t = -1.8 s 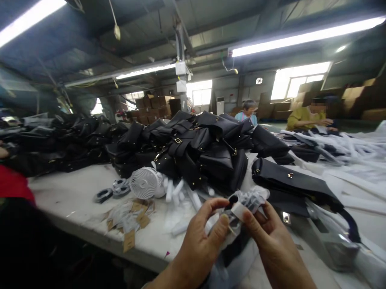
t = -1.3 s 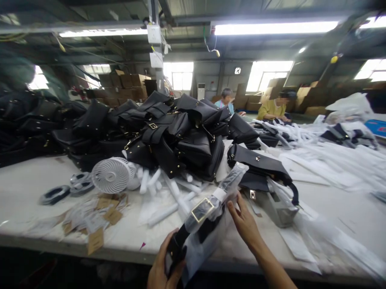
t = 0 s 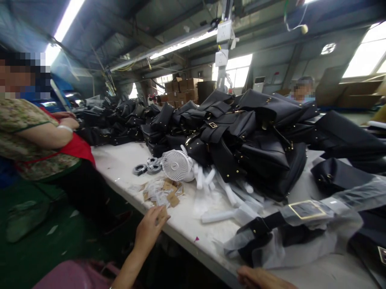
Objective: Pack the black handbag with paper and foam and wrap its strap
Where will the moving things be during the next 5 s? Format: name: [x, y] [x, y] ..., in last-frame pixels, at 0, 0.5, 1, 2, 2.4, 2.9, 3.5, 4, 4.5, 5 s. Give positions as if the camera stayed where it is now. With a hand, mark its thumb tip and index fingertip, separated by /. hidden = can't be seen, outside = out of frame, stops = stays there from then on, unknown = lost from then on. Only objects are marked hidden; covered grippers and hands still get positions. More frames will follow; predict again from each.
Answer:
paper hang tag with string: hidden hidden [181, 191] [205, 201] [195, 222] [181, 204] [254, 264] outside outside hidden
left hand: [167, 214]/[167, 206] [184, 192]/[181, 189] [188, 172]/[187, 174] [199, 176]/[203, 178] [203, 194]/[204, 199] [184, 174]/[186, 178] [220, 201]/[225, 205] [266, 248]/[254, 258] [285, 260]/[272, 267] [313, 279]/[294, 281]

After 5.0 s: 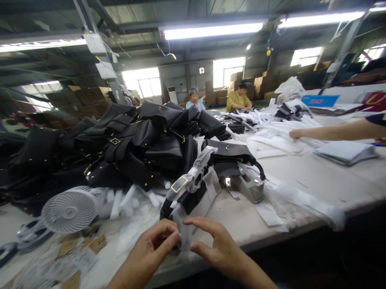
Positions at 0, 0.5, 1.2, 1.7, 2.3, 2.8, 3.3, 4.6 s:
paper hang tag with string: hidden hidden [195, 273] [201, 269] [209, 264] [186, 240] hidden [163, 206]
left hand: [180, 233]/[178, 242] [178, 239]/[176, 249] [180, 242]/[177, 250] [181, 229]/[184, 226] [172, 226]/[174, 223] [173, 201]/[178, 199] [152, 196]/[156, 193] [149, 214]/[149, 194]
right hand: [190, 247]/[184, 226] [178, 247]/[175, 249] [184, 230]/[184, 242] [184, 227]/[183, 235] [193, 217]/[190, 226] [170, 198]/[172, 205] [172, 219]/[175, 203] [167, 208]/[160, 206]

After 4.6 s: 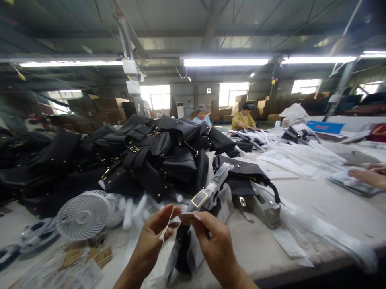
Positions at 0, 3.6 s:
black handbag wrapped in white foam: [204, 217] [339, 165]
paper hang tag with string: [187, 218] [305, 156]
right hand: [193, 221]/[185, 219] [344, 100]/[329, 97]

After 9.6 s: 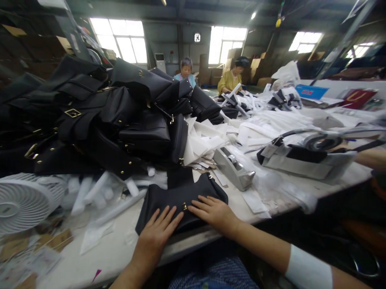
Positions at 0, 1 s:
left hand: [165, 229]/[181, 216] [168, 234]/[188, 224]
right hand: [201, 216]/[188, 209] [204, 226]/[196, 209]

